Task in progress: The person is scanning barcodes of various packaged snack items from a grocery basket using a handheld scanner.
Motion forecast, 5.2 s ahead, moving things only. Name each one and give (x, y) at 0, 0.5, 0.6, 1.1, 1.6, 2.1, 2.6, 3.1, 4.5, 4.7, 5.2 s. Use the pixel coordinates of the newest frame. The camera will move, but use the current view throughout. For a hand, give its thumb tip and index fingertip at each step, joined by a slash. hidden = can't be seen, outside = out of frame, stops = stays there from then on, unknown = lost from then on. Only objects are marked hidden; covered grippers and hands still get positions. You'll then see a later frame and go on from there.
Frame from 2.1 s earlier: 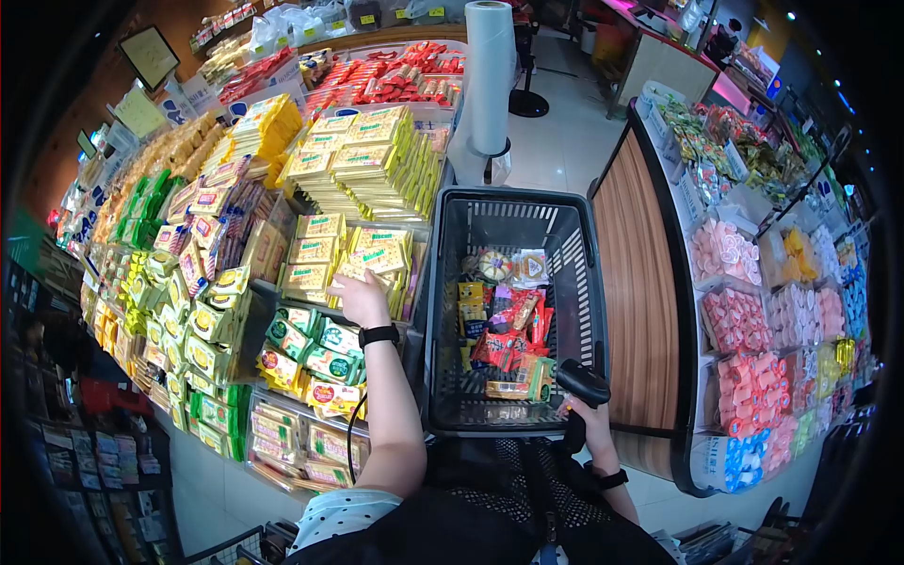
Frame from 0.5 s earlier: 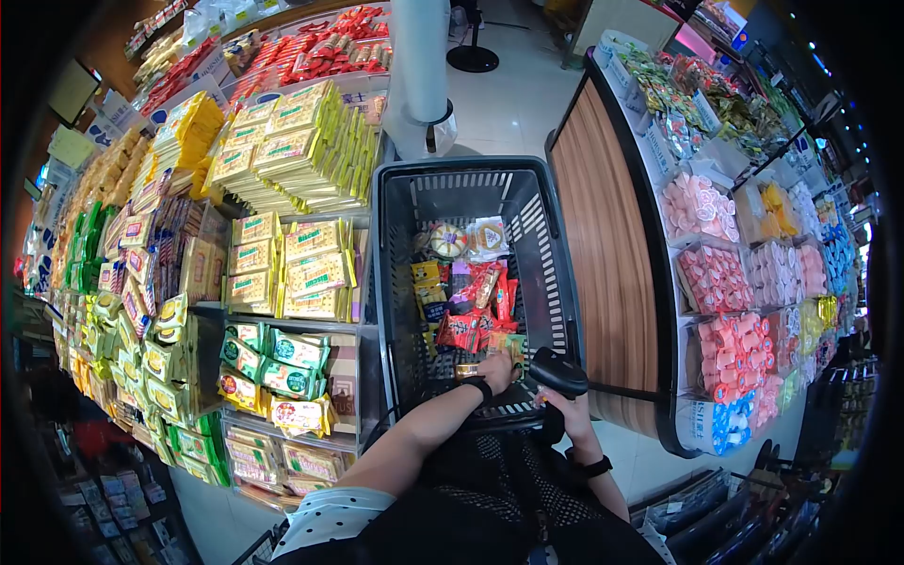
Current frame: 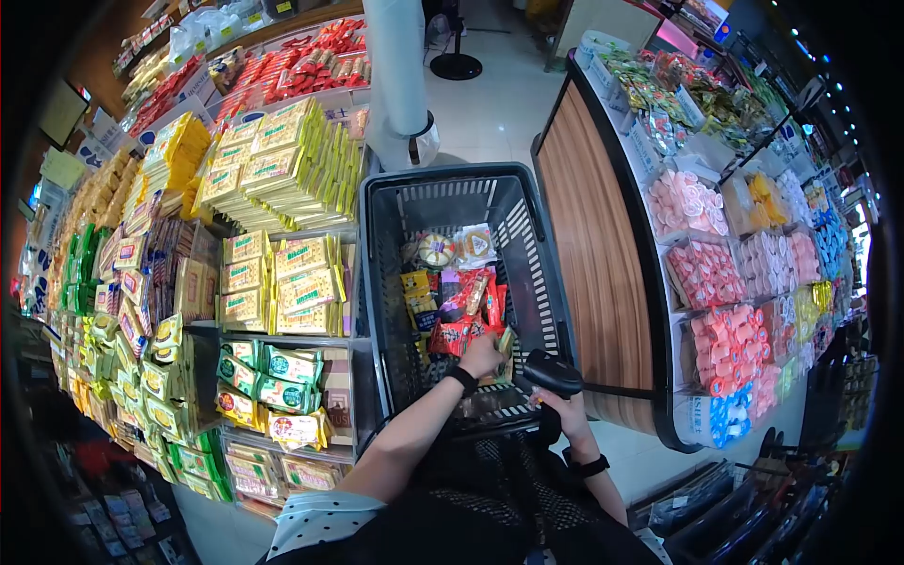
black handheld barcode scanner: (552, 374) (559, 377) (556, 377) (552, 380) (553, 390) (552, 397) (556, 381) (560, 381) (562, 386) (557, 394) (545, 410)
green snack packet: (504, 343) (488, 337) (476, 329) (490, 353) (415, 327) (291, 363) stops
green snack packet: (505, 369) (505, 369) (505, 369) (505, 369) (505, 369) (505, 369) (505, 369) (505, 369) (466, 351) (489, 361) (461, 381)
left hand: (508, 357)/(495, 348) (467, 323)/(493, 326) (468, 322)/(501, 337) (489, 343)/(509, 371) (397, 340)/(423, 349) (279, 373)/(294, 379) (286, 374)/(290, 367) (476, 323)/(476, 308) (447, 337)/(479, 353) (473, 353)/(506, 369) (455, 392)/(468, 390)
right hand: (541, 391)/(539, 375) (545, 397)/(544, 382) (545, 396)/(543, 381) (541, 397)/(539, 382) (540, 408)/(540, 391) (539, 414)/(541, 401) (544, 400)/(543, 389) (548, 399)/(547, 382) (546, 405)/(545, 389) (543, 412)/(541, 398) (533, 431)/(531, 414)

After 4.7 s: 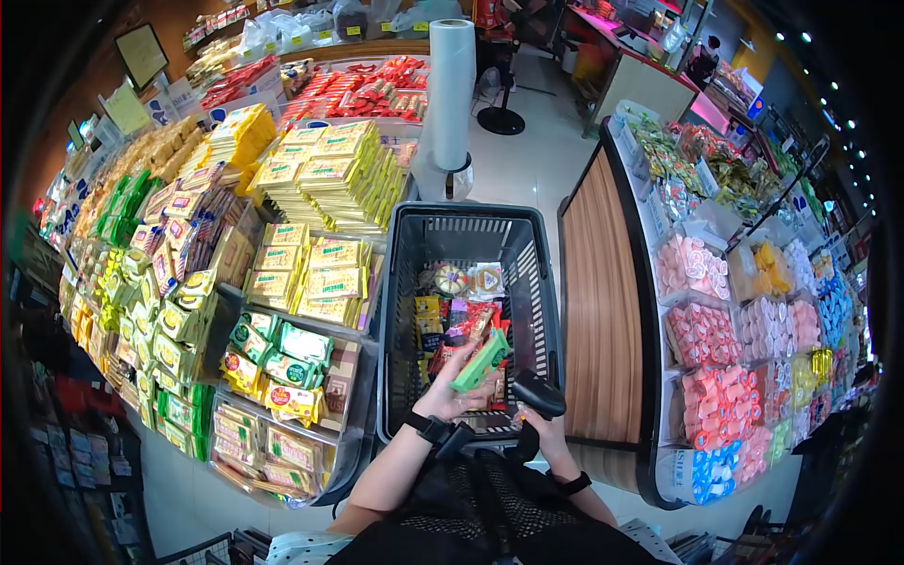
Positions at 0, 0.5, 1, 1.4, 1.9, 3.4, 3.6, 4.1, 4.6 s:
dark gray shopping basket: (469, 322) (469, 322) (469, 322) (469, 322) (469, 322) (476, 311) (478, 305) (483, 290) (497, 272)
black handheld barcode scanner: (538, 395) (526, 412) (531, 418) (532, 412) (536, 407) (561, 378) (556, 376) (548, 362) (569, 338)
green snack packet: (482, 360) (454, 378) (292, 370) stops
left hand: (469, 341)/(495, 360) (447, 373)/(459, 377) (298, 369)/(273, 377) (298, 363)/(269, 382) (409, 423)/(384, 386) (383, 365)/(380, 345) (386, 360)/(383, 342) (386, 329)/(384, 310) (409, 311)/(404, 295)
right hand: (523, 410)/(523, 398) (511, 430)/(513, 415) (515, 434)/(516, 418) (517, 427)/(521, 407) (519, 419)/(522, 402) (538, 377)/(566, 380) (528, 375)/(561, 379) (521, 361)/(550, 367) (544, 334)/(570, 343)

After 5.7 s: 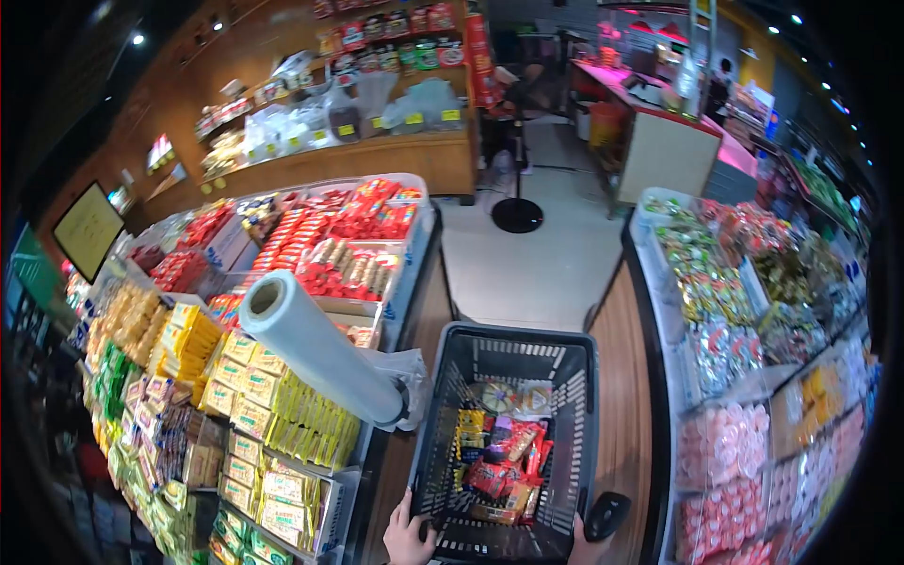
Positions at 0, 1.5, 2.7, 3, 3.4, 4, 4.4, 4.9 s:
dark gray shopping basket: (508, 441) (523, 306) (494, 267) (485, 246) (484, 251) stops
black handheld barcode scanner: (606, 516) (620, 308) (575, 270) (550, 236) (549, 232) (539, 227) (541, 225) (499, 211)
left hand: (427, 528)/(422, 522) (506, 361)/(503, 358) (453, 292)/(451, 286) (439, 253)/(437, 247) (432, 253)/(419, 246) (414, 256)/(406, 259) (497, 387)/(486, 403) (488, 339)/(486, 353)
right hand: (583, 513)/(609, 499) (604, 317)/(616, 309) (560, 276)/(566, 273) (536, 243)/(545, 241) (536, 244)/(538, 238) (527, 236)/(532, 234) (532, 233)/(539, 228) (509, 219)/(509, 209)

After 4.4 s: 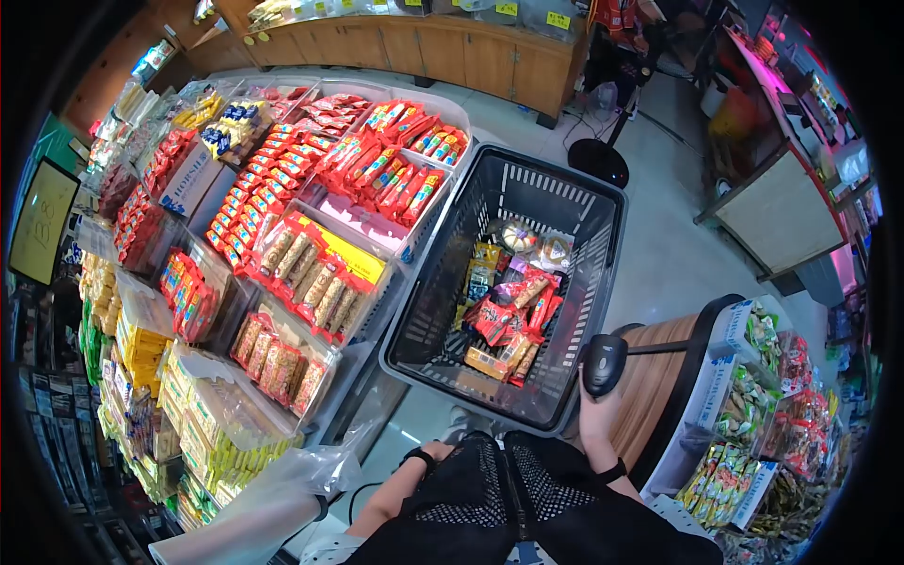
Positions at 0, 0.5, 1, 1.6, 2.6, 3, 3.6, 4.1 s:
black handheld barcode scanner: (603, 364) (559, 293) (534, 321) (534, 321) (524, 321) (522, 323) (518, 300) (519, 310)
golden-brown wrapped snack bar: (486, 363) (486, 363) (486, 363) (486, 363) (486, 355) (484, 359) (492, 264) (479, 268)
left hand: (459, 445)/(444, 446) (463, 423)/(456, 431) (491, 474)/(489, 473) (505, 464)/(488, 468) (491, 345)/(495, 330) (490, 356)/(484, 346) (495, 286)/(490, 273) (481, 291)/(471, 277)
right hand: (582, 373)/(599, 363) (567, 319)/(576, 300) (553, 328)/(553, 323) (556, 328)/(555, 323) (545, 327)/(543, 320) (543, 332)/(540, 322) (541, 315)/(537, 296) (540, 330)/(536, 303)

